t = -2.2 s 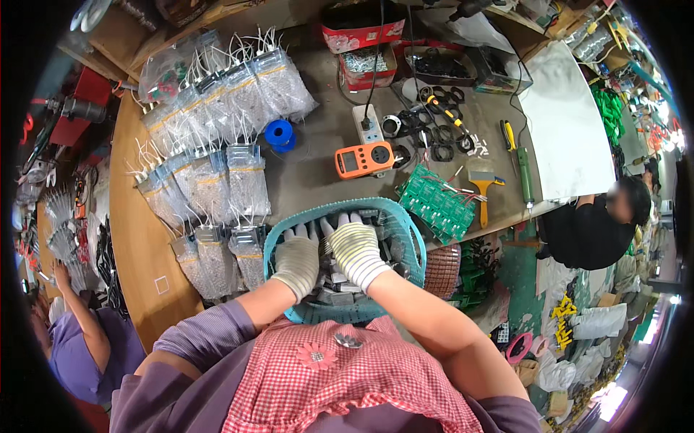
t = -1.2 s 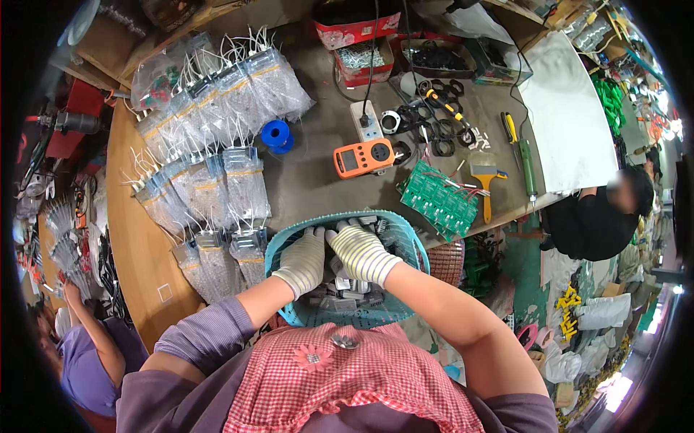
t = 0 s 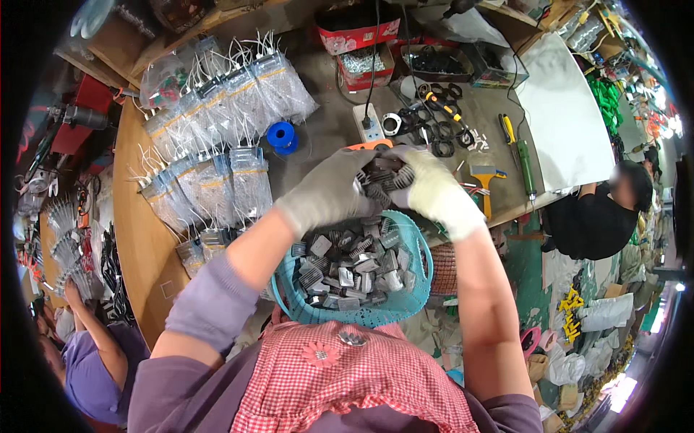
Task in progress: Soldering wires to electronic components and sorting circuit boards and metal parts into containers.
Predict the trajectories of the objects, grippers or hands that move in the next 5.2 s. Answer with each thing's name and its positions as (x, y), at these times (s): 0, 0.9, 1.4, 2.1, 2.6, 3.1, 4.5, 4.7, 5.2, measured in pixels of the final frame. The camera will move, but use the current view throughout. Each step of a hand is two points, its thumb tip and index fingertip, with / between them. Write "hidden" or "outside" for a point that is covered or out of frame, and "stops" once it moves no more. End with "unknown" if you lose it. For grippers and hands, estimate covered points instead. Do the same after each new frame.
teal plastic basket: (352, 268) (352, 268) (352, 268) (352, 268) (352, 268) (352, 268) (364, 346) (368, 347) (376, 347)
bunch of metal heat sinks: (383, 180) (371, 193) stops
bunch of metal heat sinks: hidden hidden hidden (353, 248) (362, 187) hidden hidden hidden hidden
bunch of metal heat sinks: hidden hidden hidden (383, 248) (376, 252) (364, 175) hidden hidden hidden
bunch of metal heat sinks: hidden hidden hidden hidden hidden (328, 254) (410, 346) (423, 365) (395, 339)
left hand: (376, 208)/(378, 159) (364, 280)/(364, 245) (364, 275)/(367, 243) (356, 282)/(364, 247) (364, 202)/(364, 167) (322, 281)/(339, 259) (393, 352)/(397, 354) (412, 367)/(418, 366) (397, 338)/(401, 326)
right hand: (396, 199)/(388, 158) (381, 289)/(379, 248) (375, 290)/(380, 249) (376, 260)/(377, 256) (373, 263)/(373, 259) (361, 181)/(378, 145) (356, 399)/(366, 392) (349, 388)/(358, 384) (360, 353)/(356, 351)

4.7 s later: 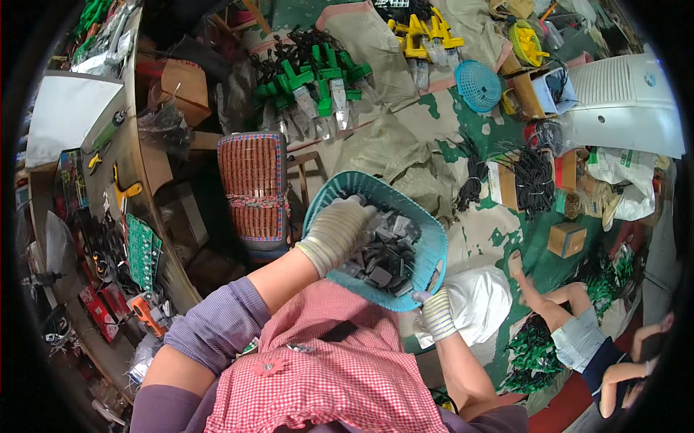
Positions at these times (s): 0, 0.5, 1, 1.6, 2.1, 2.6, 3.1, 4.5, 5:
teal plastic basket: (376, 240) (411, 188) (412, 197) stops
bunch of metal heat sinks: (361, 212) (314, 261) (197, 342) (179, 333) (177, 348) hidden hidden hidden hidden
green circuit board panel with red wires: (144, 250) (144, 250) (144, 250) (148, 240) (131, 309) (122, 317) (193, 378) (272, 423) (271, 421)
yellow and black pliers: (97, 160) (97, 160) (97, 160) (97, 160) (97, 160) (99, 158) (123, 255) (240, 382) (241, 381)
left hand: (362, 233)/(368, 216) (311, 261)/(306, 242) (192, 342)/(185, 341) (188, 330)/(177, 339) (158, 308)/(153, 297) (133, 322)/(135, 317) (199, 393)/(200, 382) (279, 422)/(278, 402) (279, 421)/(277, 403)
right hand: (413, 295)/(420, 269) (416, 213)/(416, 214) (290, 157)/(296, 140) (169, 200)/(162, 177) (134, 261)/(135, 250) (105, 162)/(87, 163) (93, 255)/(104, 250) (231, 382)/(233, 377) (237, 386)/(233, 370)

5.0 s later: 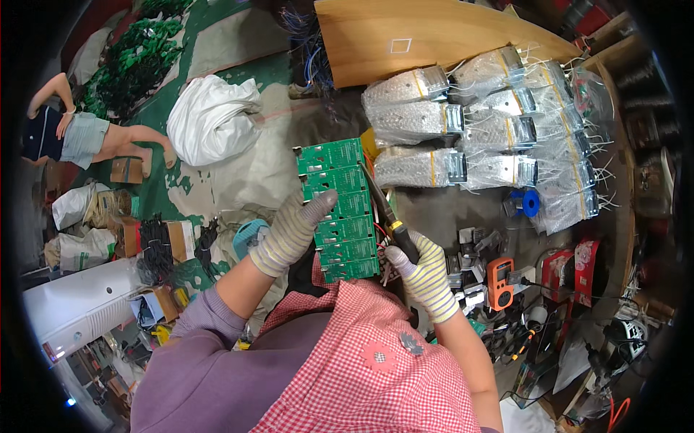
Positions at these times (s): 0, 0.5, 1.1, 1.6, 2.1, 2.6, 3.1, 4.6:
green circuit board panel with red wires: (338, 210) (332, 215) (330, 207) (332, 208) (335, 208) (335, 207) (335, 213) (322, 187)
yellow and black pliers: (395, 223) (380, 230) (387, 220) (387, 220) (384, 222) (386, 221) (384, 227) (388, 240)
left hand: (334, 191)/(347, 191) (321, 191)/(341, 189) (324, 190)/(343, 188) (325, 191)/(342, 191) (328, 191)/(346, 192) (328, 192)/(347, 192) (327, 193)/(349, 192) (305, 164)/(327, 161)
right hand: (383, 250)/(393, 248) (385, 249)/(380, 257) (376, 249)/(382, 239) (378, 248)/(388, 230) (379, 249)/(374, 245) (377, 249)/(377, 243) (386, 251)/(378, 256) (378, 274)/(383, 256)

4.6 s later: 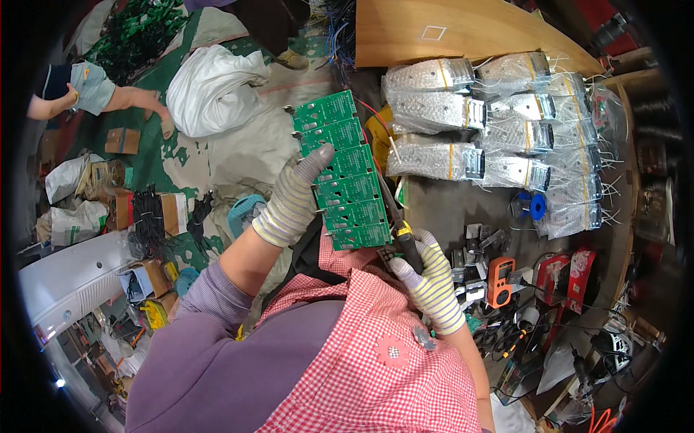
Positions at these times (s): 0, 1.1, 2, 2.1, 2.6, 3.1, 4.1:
green circuit board panel with red wires: (342, 170) (331, 168) (310, 160) (301, 156) (347, 135) (487, 293) (434, 259)
yellow and black pliers: (402, 231) (392, 233) (389, 245) (389, 242) (419, 272) (429, 395) (446, 396)
left hand: (327, 144)/(348, 142) (313, 138)/(334, 142) (286, 132)/(310, 130) (278, 129)/(299, 126) (326, 108)/(345, 106) (496, 292)/(499, 277) (444, 248)/(446, 253)
right hand: (390, 265)/(394, 245) (390, 271)/(385, 254) (385, 276)/(381, 265) (384, 276)/(385, 259) (398, 295)/(407, 275) (414, 384)/(417, 387) (424, 362)/(444, 373)

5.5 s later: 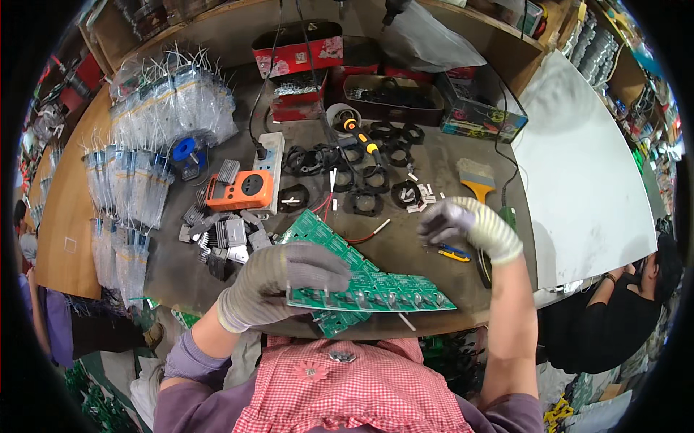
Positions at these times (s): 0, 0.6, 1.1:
green circuit board panel with red wires: (371, 293) (361, 222) (354, 176)
pile of small white sleeves: (424, 196) (403, 156) hidden
left hand: (326, 310)/(345, 289) (321, 239)/(312, 221) (337, 188)/(335, 178)
right hand: (445, 217)/(424, 223) (425, 147)/(419, 146) (364, 195)/(377, 165)

